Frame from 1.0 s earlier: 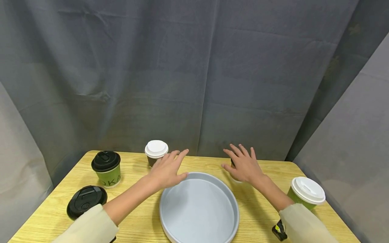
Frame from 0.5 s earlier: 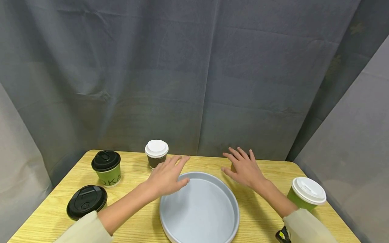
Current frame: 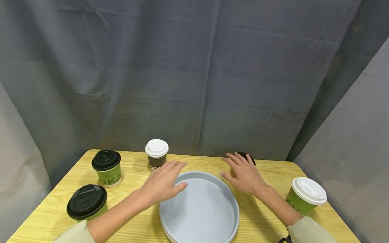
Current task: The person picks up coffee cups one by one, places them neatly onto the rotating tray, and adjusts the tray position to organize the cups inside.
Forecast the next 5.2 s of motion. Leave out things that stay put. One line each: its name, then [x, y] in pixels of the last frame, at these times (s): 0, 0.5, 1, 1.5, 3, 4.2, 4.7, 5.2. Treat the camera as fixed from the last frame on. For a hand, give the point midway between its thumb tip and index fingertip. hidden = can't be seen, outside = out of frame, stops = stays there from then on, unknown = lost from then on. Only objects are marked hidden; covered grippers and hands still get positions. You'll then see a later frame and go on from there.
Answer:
left hand: [193, 172] [188, 176] [179, 179] [172, 182] [156, 197] [142, 208] [132, 214] [127, 219]
right hand: [227, 165] [226, 171] [226, 176] [225, 183] [225, 212] [227, 228] stops

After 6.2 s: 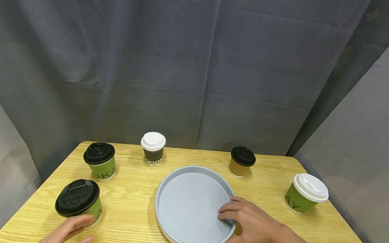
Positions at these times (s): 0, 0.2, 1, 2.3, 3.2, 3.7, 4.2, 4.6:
left hand: [105, 220] [103, 221] [83, 221] [67, 208] [77, 205] [82, 206] [84, 206] [98, 201]

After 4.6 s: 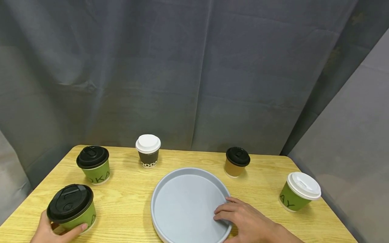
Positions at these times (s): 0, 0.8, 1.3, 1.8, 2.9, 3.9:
green coffee cup with black lid: [73, 209] [76, 208] [85, 207] [100, 206] [134, 194] [157, 196]
left hand: [93, 205] [97, 202] [104, 202] [109, 204] [143, 192] [166, 195]

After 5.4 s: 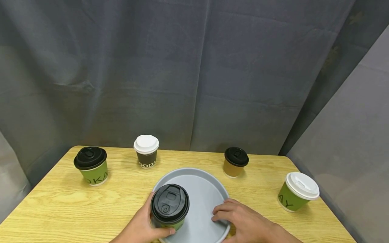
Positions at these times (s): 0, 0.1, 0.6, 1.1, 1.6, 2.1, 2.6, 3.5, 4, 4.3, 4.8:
left hand: [178, 205] [178, 206] [179, 208] [180, 209] [179, 209] [178, 208] [168, 203] [184, 209] [188, 216] stops

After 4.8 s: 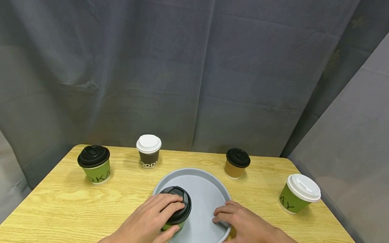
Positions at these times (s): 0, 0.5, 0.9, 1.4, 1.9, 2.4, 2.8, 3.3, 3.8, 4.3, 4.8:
green coffee cup with black lid: [173, 211] [173, 209] [172, 208] [170, 205] [169, 201] [167, 199] [167, 196] [167, 193] stops
left hand: [189, 214] [187, 212] [185, 210] [181, 208] [178, 205] [175, 202] [178, 200] stops
right hand: [220, 229] [219, 230] [219, 232] [215, 234] [213, 235] [208, 237] [205, 239] [204, 238] [204, 238] [216, 234] [222, 228]

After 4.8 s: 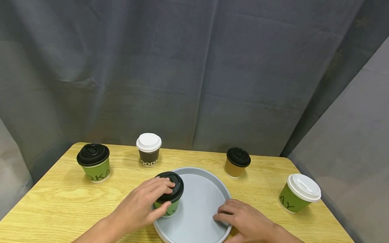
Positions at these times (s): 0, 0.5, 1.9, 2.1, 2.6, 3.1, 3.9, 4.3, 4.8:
left hand: [178, 197] [177, 197] [152, 174] [146, 172] [126, 172] [117, 177] [106, 177] [104, 176] [101, 177]
right hand: [222, 228] [221, 229] [219, 230] [219, 230] [219, 231] [218, 232] stops

